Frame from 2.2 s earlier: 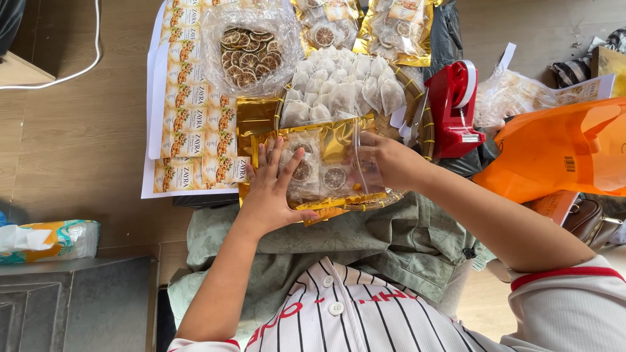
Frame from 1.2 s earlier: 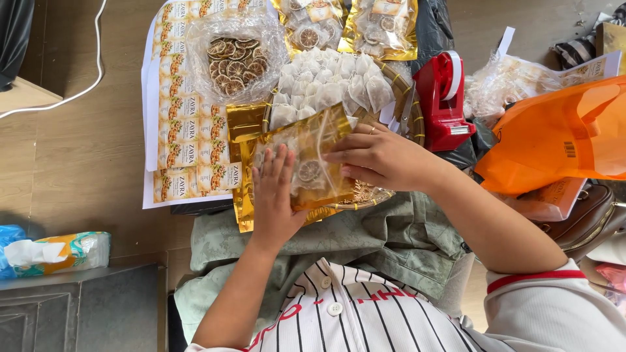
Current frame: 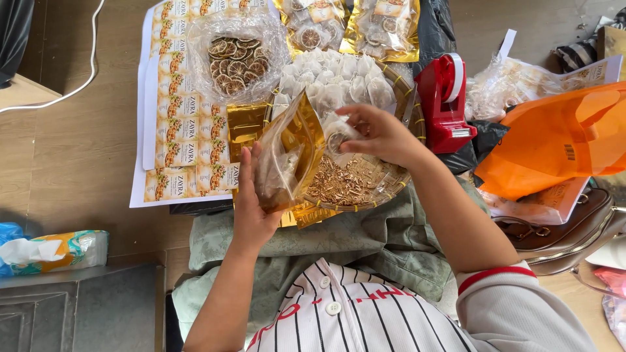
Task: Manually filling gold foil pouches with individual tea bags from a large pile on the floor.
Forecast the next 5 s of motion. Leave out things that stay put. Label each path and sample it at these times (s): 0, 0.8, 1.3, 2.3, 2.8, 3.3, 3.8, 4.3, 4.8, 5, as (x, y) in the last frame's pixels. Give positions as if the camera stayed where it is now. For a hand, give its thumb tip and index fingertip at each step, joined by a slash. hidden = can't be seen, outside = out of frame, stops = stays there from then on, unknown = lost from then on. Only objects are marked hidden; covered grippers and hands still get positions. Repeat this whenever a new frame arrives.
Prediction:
gold foil pouch with clear front: (289, 154) (306, 172) (302, 172) (303, 169) (303, 169) stops
wrapped tea bag with citrus slice: (338, 139) (349, 151) (323, 154) (318, 149) (318, 149) stops
wrapped tea bag with citrus slice: hidden hidden hidden hidden hidden hidden hidden (357, 124) (382, 113) (370, 133)
left hand: (284, 199)/(246, 146) (323, 204)/(308, 163) (337, 216)/(305, 160) (299, 201)/(279, 148) (299, 200)/(278, 147) (298, 199)/(276, 147) (296, 197)/(273, 148) stops
right hand: (344, 153)/(339, 119) (379, 169)/(364, 149) (354, 171)/(342, 154) (351, 171)/(337, 147) (335, 184)/(332, 147) (340, 169)/(329, 146) (345, 158)/(342, 154) (351, 138)/(350, 118) (392, 125)/(404, 88) (383, 143)/(387, 127)

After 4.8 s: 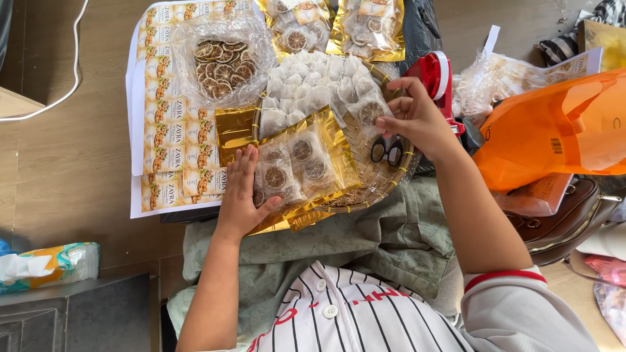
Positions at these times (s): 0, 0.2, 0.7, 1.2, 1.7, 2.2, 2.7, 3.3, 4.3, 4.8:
gold foil pouch with clear front: (293, 167) (294, 167) (294, 168) (291, 168) (289, 169) (289, 171) (289, 171) (288, 170) (286, 180) (303, 171)
wrapped tea bag with citrus slice: (302, 150) (302, 150) (301, 150) (299, 150) (301, 154) (301, 154) (303, 153) (301, 152) (304, 157) (322, 143)
wrapped tea bag with citrus slice: (369, 112) (358, 133) (354, 143) (328, 159) hidden hidden hidden hidden hidden hidden
right hand: (380, 124)/(390, 86) (371, 143)/(375, 126) (366, 156)/(370, 140) (340, 157)/(339, 150) (338, 176)/(333, 176) (344, 166)/(327, 180) (333, 168)/(321, 159) (334, 173)/(326, 146) (364, 143)/(341, 151) (372, 154)/(364, 156)

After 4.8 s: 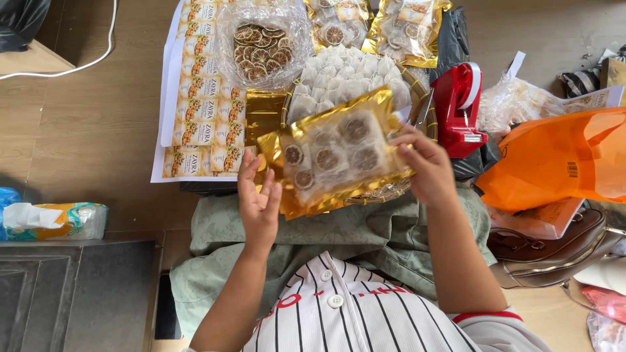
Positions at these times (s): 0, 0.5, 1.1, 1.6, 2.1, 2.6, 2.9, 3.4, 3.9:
gold foil pouch with clear front: (333, 154) (432, 76) (386, 101) (388, 108) (364, 122) (362, 122) (361, 120) (359, 121) (357, 116)
wrapped tea bag with citrus slice: (356, 128) (472, 40) (424, 65) (400, 73) (361, 92) (363, 92) (360, 91) (358, 93) (355, 93)
small clear dotted plastic bag: hidden (284, 171) (311, 153) (246, 185) (255, 189) (259, 172) (268, 165) (278, 169) (279, 165)
left hand: (279, 184)/(261, 160) (296, 181)/(292, 161) (298, 161)/(302, 157) (238, 199)/(239, 194) (251, 201)/(244, 178) (261, 188)/(258, 168) (266, 181)/(264, 158) (280, 182)/(269, 158) (248, 162)/(240, 138)
right hand: (399, 148)/(391, 148) (533, 65)/(526, 68) (468, 86)/(451, 83) (455, 69)/(443, 68) (403, 72)/(403, 77) (398, 76)/(392, 70) (395, 71)/(388, 64) (391, 87)/(388, 57) (337, 164)/(326, 163)

